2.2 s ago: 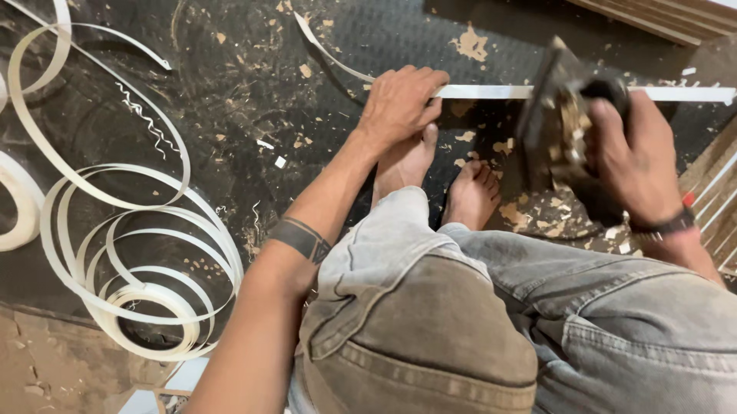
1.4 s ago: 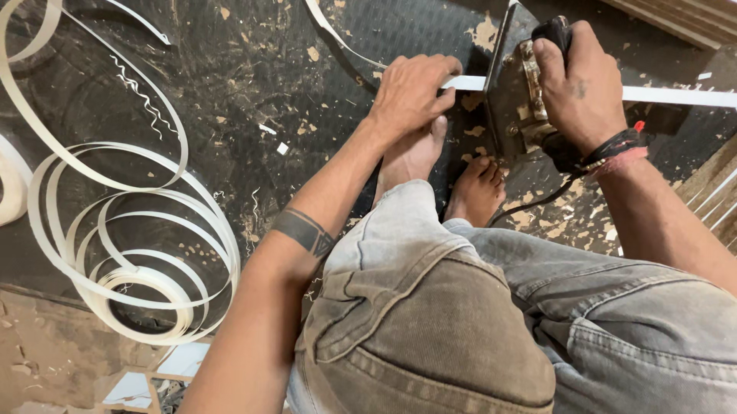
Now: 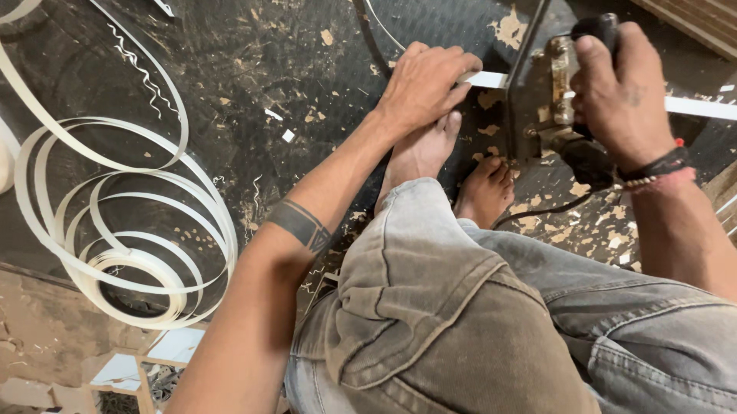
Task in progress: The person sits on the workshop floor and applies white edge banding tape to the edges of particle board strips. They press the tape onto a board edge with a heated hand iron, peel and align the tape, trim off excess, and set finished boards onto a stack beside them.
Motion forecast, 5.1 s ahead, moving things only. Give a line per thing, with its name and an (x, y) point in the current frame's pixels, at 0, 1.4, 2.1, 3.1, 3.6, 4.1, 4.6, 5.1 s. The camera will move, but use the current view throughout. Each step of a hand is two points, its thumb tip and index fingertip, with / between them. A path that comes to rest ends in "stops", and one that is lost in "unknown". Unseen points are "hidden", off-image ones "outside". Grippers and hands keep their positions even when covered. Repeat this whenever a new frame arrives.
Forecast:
black hand iron: (557, 92) (478, 81) (483, 91) (506, 90) (597, 125) outside outside outside
white marble-patterned particle board strip: (645, 102) (613, 94) (617, 97) (613, 96) (623, 103) (623, 106) (649, 103) (650, 94)
short strip of white edge banding tape: (382, 29) (374, 24) (382, 31) (310, 69) stops
left hand: (468, 85)/(474, 67) (453, 73)/(448, 68) (455, 72)/(452, 71) (414, 86)/(424, 55) (472, 102)/(474, 63) (483, 98)/(480, 75) (488, 92)/(490, 71) (510, 110)/(538, 39)
right hand: (584, 41)/(592, 53) (517, 45)/(550, 45) (527, 49)/(555, 46) (513, 46)/(546, 46) (611, 92)/(612, 89) (662, 296)/(663, 292) (664, 286)/(690, 287) (513, 104)/(544, 50)

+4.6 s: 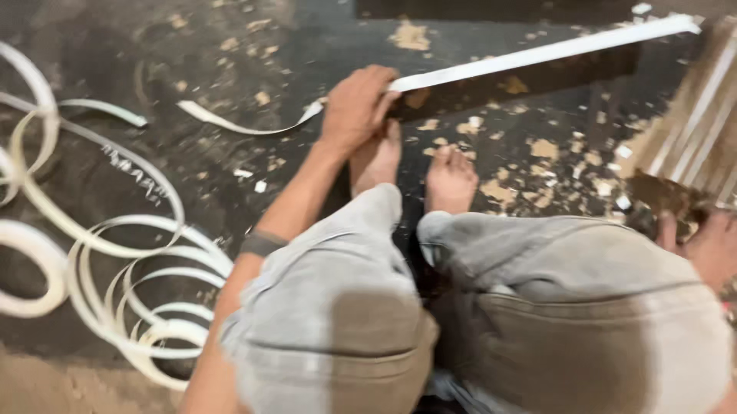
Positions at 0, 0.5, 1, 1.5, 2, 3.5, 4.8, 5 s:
white marble-patterned particle board strip: (536, 58) (535, 50) (544, 50) (538, 52) (497, 52) (380, 102) (375, 101) (374, 94)
flat dark metal scraper blade: (601, 115) (601, 115) (601, 115) (601, 115) (601, 115) (592, 95) (561, 112) (565, 90)
left hand: (398, 95)/(392, 78) (427, 103)/(417, 40) (453, 20)/outside (426, 38)/(409, 53) (325, 41)/(340, 38) (276, 117)/(254, 93) (270, 101)/(238, 54) (270, 92)/(237, 45)
right hand: (655, 219)/(684, 213) (431, 97)/(435, 45) (436, 100)/(444, 52) (435, 103)/(437, 56) (433, 76)/(437, 13) (555, 142)/(582, 133) (520, 91)/(517, 83) (509, 85)/(507, 87)

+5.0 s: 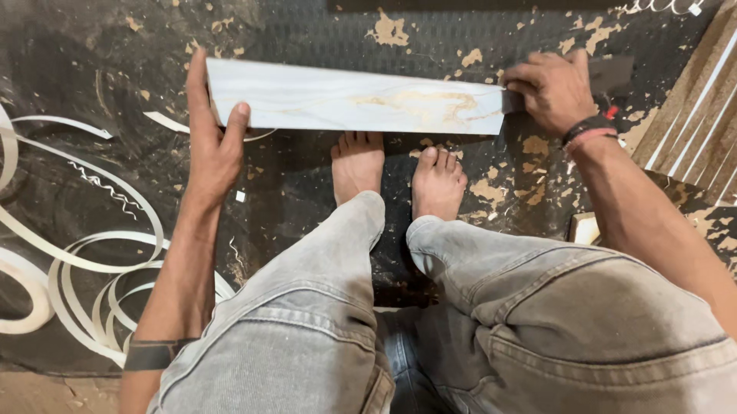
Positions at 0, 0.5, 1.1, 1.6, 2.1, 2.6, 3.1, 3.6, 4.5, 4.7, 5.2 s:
white marble-patterned particle board strip: (359, 101) (339, 87) (414, 99) (366, 95) outside hidden hidden hidden hidden hidden hidden
white marble-patterned particle board strip: outside outside outside outside outside outside outside outside (370, 90) (366, 87) (373, 85)
short strip of white edge banding tape: (182, 128) (182, 128) (182, 128) (182, 128) (182, 128) (182, 128) (182, 128) (255, 157) (311, 109) (318, 99) (353, 86)
flat dark metal scraper blade: (570, 85) (387, 7) (567, 78) (562, 113) stops
left hand: (244, 105)/(201, 56) (278, 91)/(227, 17) (304, 95)/(264, 26) (256, 89)/(214, 29) (303, 125)/(306, 95) (298, 145)/(296, 127) (236, 140)/(231, 121) (293, 145)/(294, 131) (371, 97)/(381, 78) (392, 80)/(406, 62) (346, 93)/(356, 73)
right hand: (509, 82)/(506, 84) (304, 21)/(296, 14) (573, 57)/(580, 46) (461, 155)/(485, 102) (423, 153)/(427, 147) (412, 153)/(417, 144) (405, 155)/(412, 139) outside (432, 94)/(424, 60) (412, 100)/(411, 61) (435, 82)/(438, 71)

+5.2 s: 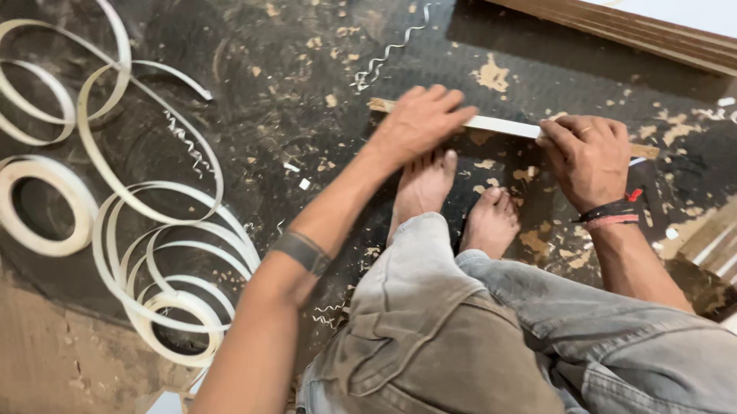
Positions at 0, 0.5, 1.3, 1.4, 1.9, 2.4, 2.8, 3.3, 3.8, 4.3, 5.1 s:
black hand iron: outside outside outside outside outside (675, 342) (673, 317) (733, 177) (708, 171) (692, 175) (683, 175)
white marble-patterned particle board strip: (514, 129) (528, 137) (511, 136) (512, 136) (513, 135) (509, 134) (505, 135) (508, 135) (501, 132) (502, 136) (510, 137)
short strip of white edge banding tape: (495, 124) (556, 142) (559, 142) (559, 142) (563, 143) (564, 143) (563, 143) (561, 144) (557, 142) (563, 144) (562, 146)
left hand: (453, 125)/(470, 110) (487, 148)/(504, 115) (570, 157)/(593, 148) (571, 157)/(595, 148) (578, 155)/(600, 147) (573, 154)/(592, 149) (572, 152)/(591, 152) (578, 153)/(591, 153) (584, 150)/(589, 142) (548, 150)/(546, 142) (528, 148)/(526, 138)
right hand: (540, 139)/(546, 130) (615, 161)/(619, 151) (622, 164)/(642, 139) (622, 164)/(638, 140) (633, 163)/(660, 139) (686, 355)/(694, 360) (683, 322)/(680, 317) (729, 152)/(725, 148) (705, 138)/(723, 138) (683, 138)/(705, 120) (647, 130)/(667, 109)

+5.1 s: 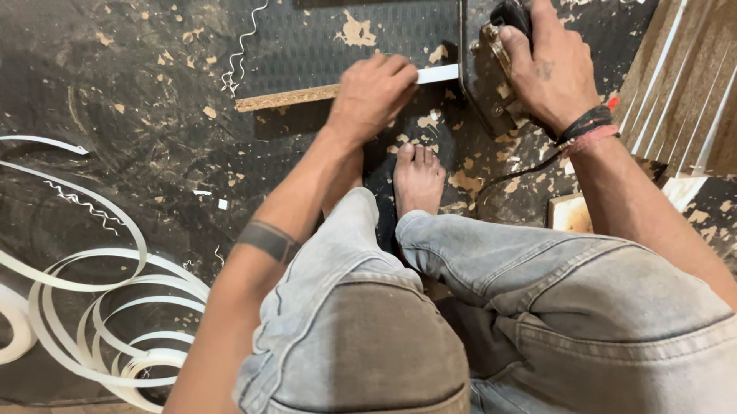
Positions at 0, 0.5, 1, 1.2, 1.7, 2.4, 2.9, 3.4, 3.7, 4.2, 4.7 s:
black hand iron: (495, 67) (462, 66) (440, 73) (414, 76) (356, 87) (338, 97) (354, 93) (486, 70) (573, 89) (606, 233) (633, 179)
left hand: (415, 88)/(409, 78) (390, 92)/(386, 80) (357, 99)/(352, 88) (359, 94)/(353, 84) (337, 95)/(316, 46) (337, 96)/(314, 46) (333, 97)/(318, 53) (333, 100)/(319, 61) (336, 103)/(325, 63) (363, 97)/(358, 85) (370, 99)/(359, 81)
right hand: (510, 30)/(524, 2) (456, 41)/(478, 26) (430, 46)/(453, 35) (417, 44)/(442, 35) (388, 43)/(412, 31) (368, 56)/(390, 38) (381, 56)/(400, 38) (518, 31)/(542, 20) (605, 55)/(612, 49) (613, 219)/(616, 213) (495, 120)/(514, 131)

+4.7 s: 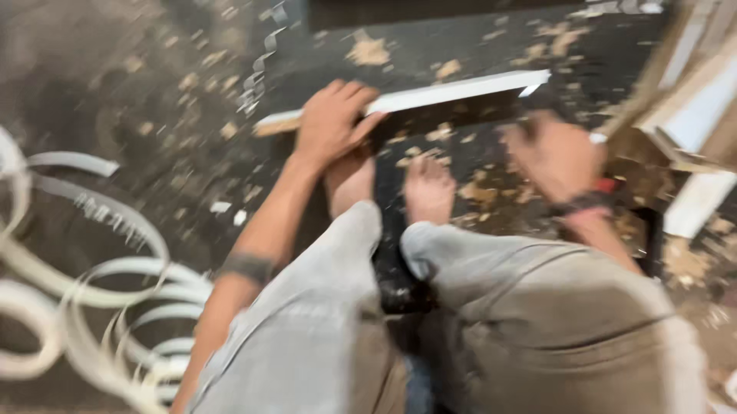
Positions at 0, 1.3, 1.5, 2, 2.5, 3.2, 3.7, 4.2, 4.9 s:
short strip of white edge banding tape: (455, 91) (448, 90) (458, 85) (455, 88) (462, 88) (464, 87) (460, 89) (465, 87) (434, 98)
right hand: (506, 133)/(526, 143) (417, 39)/(443, 48) (470, 8)/(480, 42) (381, 51)/(397, 39) outside (535, 70)/(530, 61) (515, 85)/(521, 66) (485, 12)/(497, 25) (425, 87)/(421, 74)

